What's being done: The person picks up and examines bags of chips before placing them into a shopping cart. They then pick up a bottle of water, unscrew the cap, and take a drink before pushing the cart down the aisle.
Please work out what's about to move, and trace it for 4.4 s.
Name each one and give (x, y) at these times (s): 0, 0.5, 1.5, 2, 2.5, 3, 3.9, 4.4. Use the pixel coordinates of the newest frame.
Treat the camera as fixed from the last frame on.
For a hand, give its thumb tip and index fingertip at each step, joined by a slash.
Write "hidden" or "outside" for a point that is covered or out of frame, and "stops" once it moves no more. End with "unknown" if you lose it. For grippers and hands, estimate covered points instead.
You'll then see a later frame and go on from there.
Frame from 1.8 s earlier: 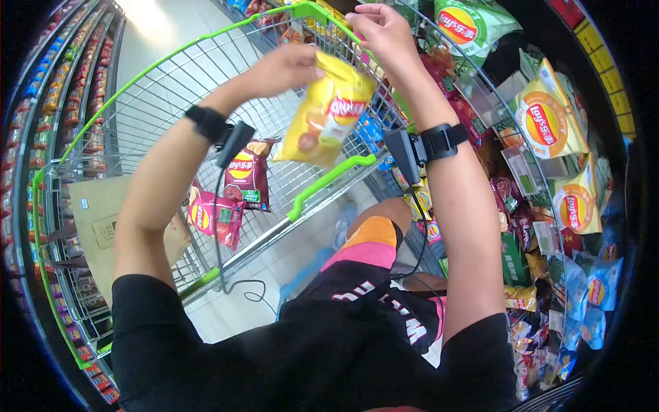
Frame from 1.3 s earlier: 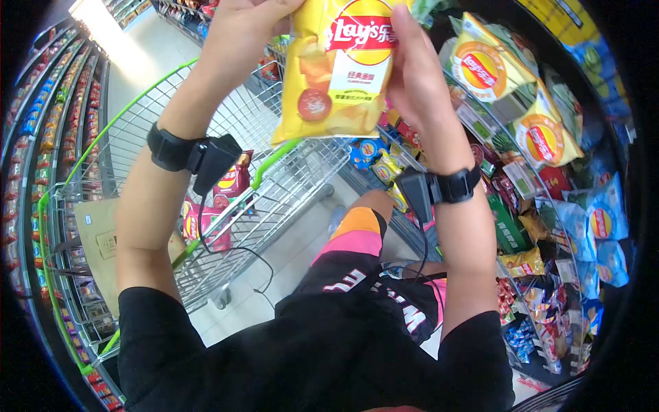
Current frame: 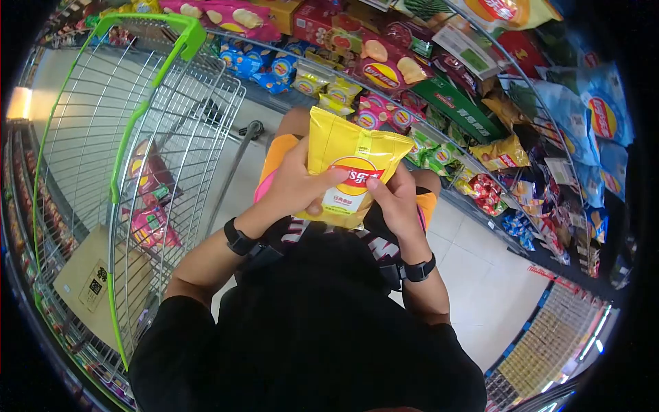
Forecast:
yellow Lay's chip bag: (350, 168) (374, 137) (360, 175) (339, 156) (333, 156) (359, 140) (342, 177) (338, 172)
left hand: (346, 171)/(340, 144) (335, 152)/(330, 123) (347, 194)/(348, 154) (334, 152)/(335, 135) (326, 144)/(329, 132) (332, 154)/(318, 116) (331, 178)/(336, 152) (325, 174)/(331, 149)
right hand: (367, 180)/(369, 151) (378, 156)/(385, 138) (390, 169)/(392, 151) (364, 172)/(363, 146) (357, 172)/(353, 154) (359, 174)/(370, 149) (534, 376)/(534, 374) (475, 174)/(473, 168)

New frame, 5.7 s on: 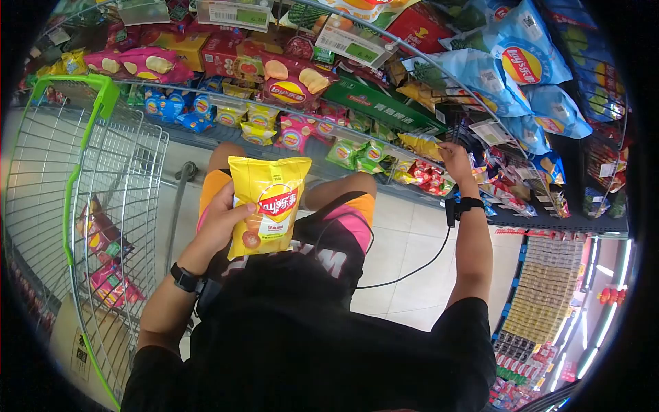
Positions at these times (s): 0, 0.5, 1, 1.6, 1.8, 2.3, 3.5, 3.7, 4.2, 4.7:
yellow Lay's chip bag: (266, 204) (265, 205) (294, 196) (338, 178) (388, 132) (385, 129) hidden hidden hidden (385, 131)
left hand: (255, 205)/(256, 181) (253, 207)/(254, 183) (276, 201)/(278, 167) (287, 206)/(298, 171) (266, 200)/(278, 175) (221, 204)/(231, 187) (38, 290)/(41, 285) (58, 282)/(61, 281) (88, 277)/(89, 278) unknown
right hand: (442, 151)/(442, 146) (444, 145)/(441, 138) (339, 190)/(337, 153) (368, 185)/(369, 159) (410, 144)/(415, 125) (403, 132)/(406, 116) unknown

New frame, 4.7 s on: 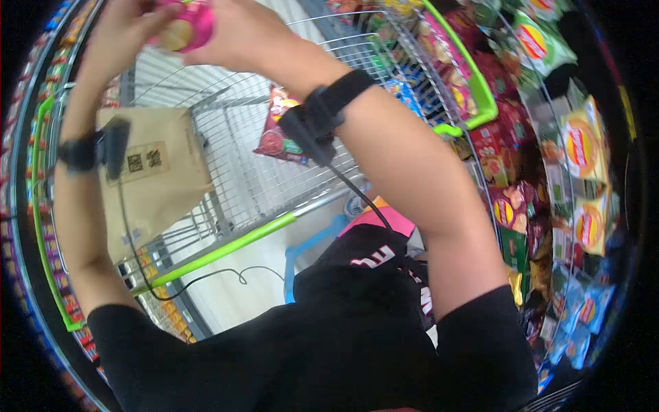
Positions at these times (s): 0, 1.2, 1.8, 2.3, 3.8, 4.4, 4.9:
pink Lay's chip bag: (183, 25) (482, 268) (459, 257) (464, 237) (466, 254) (459, 252) (462, 240)
left hand: (168, 11)/(176, 4) (498, 289)/(510, 232) (477, 254)/(480, 232) (480, 224)/(486, 199) (468, 259)/(476, 227) (468, 247)/(471, 223) (470, 239)/(468, 219)
right hand: (187, 63)/(217, 16) (495, 288)/(504, 271) (476, 276)/(486, 251) (481, 252)/(489, 237) (495, 268)/(499, 247) (489, 268)/(493, 243) (485, 249)/(479, 239)

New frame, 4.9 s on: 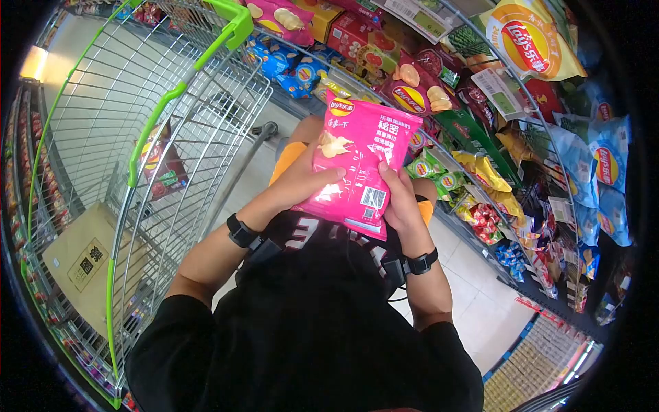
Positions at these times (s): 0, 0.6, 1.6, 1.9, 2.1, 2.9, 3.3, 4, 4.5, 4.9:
pink Lay's chip bag: (360, 165) (347, 160) (374, 143) (349, 126) (351, 141) (348, 34) (352, 43) (346, 48) stops
left hand: (342, 167)/(338, 141) (334, 158)/(334, 142) (333, 170)/(327, 128) (349, 167)/(333, 123) (342, 169)/(333, 130) (332, 23)/(316, 10) (330, 44)/(315, 23) (92, 64)/(94, 71) (128, 133)/(136, 124) (139, 146)/(138, 146)
right hand: (380, 164)/(374, 154) (368, 168)/(362, 159) (375, 166)/(386, 141) (365, 185)/(375, 145) (379, 184)/(383, 154) (360, 65)/(369, 52) (366, 70)/(387, 52) (171, 122)/(139, 104) (177, 119)/(149, 102) (176, 118)/(151, 103)

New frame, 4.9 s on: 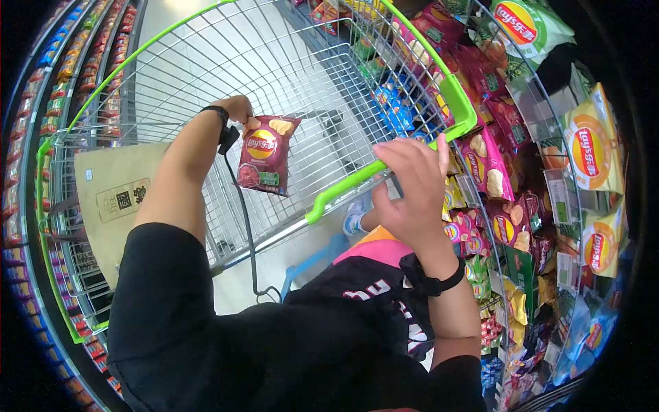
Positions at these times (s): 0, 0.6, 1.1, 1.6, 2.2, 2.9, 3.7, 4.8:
maroon Lay's chip bag: (267, 153) (296, 65) (534, 343) (490, 314) (484, 270) (471, 294) (461, 277) (485, 308)
left hand: (251, 124)/(248, 121) (227, 32)/(228, 29) (589, 325)/(598, 309) (493, 327)/(516, 287) (456, 298)/(480, 266) (451, 305)/(467, 265) (464, 260)/(463, 238) (446, 305)/(466, 283)
right hand: (386, 180)/(379, 151) (432, 219)/(452, 173) (512, 360)/(548, 276) (494, 328)/(505, 307) (475, 288)/(494, 270) (480, 297)/(487, 281) (470, 284)/(466, 268) (496, 326)/(513, 307)

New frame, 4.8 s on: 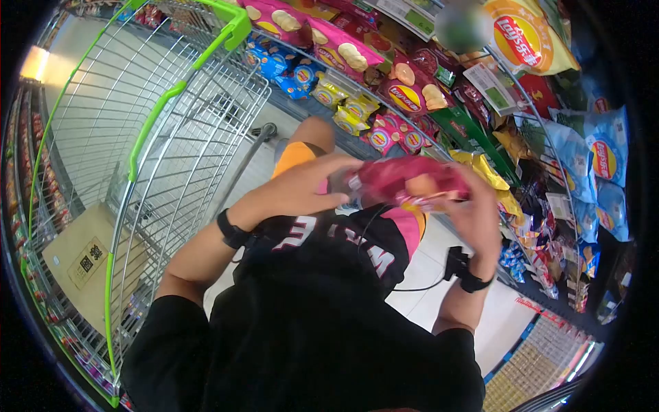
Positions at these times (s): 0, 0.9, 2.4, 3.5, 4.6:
maroon Lay's chip bag: (404, 183) (378, 196) stops
tan tote bag with brown handles: (89, 263) (89, 263) (126, 293) (124, 290) (124, 297)
wire shopping cart with green trim: (136, 160) (136, 160) (123, 257) (123, 256) (134, 234)
left hand: (345, 202)/(358, 166) (101, 350)/(109, 358) (102, 378)/(100, 375) (92, 376)/(87, 369) (83, 379)/(81, 376)
right hand: (439, 200)/(445, 166) (280, 189)/(254, 168) (179, 220)/(172, 204) (175, 222)/(168, 210) (184, 218)/(175, 207)

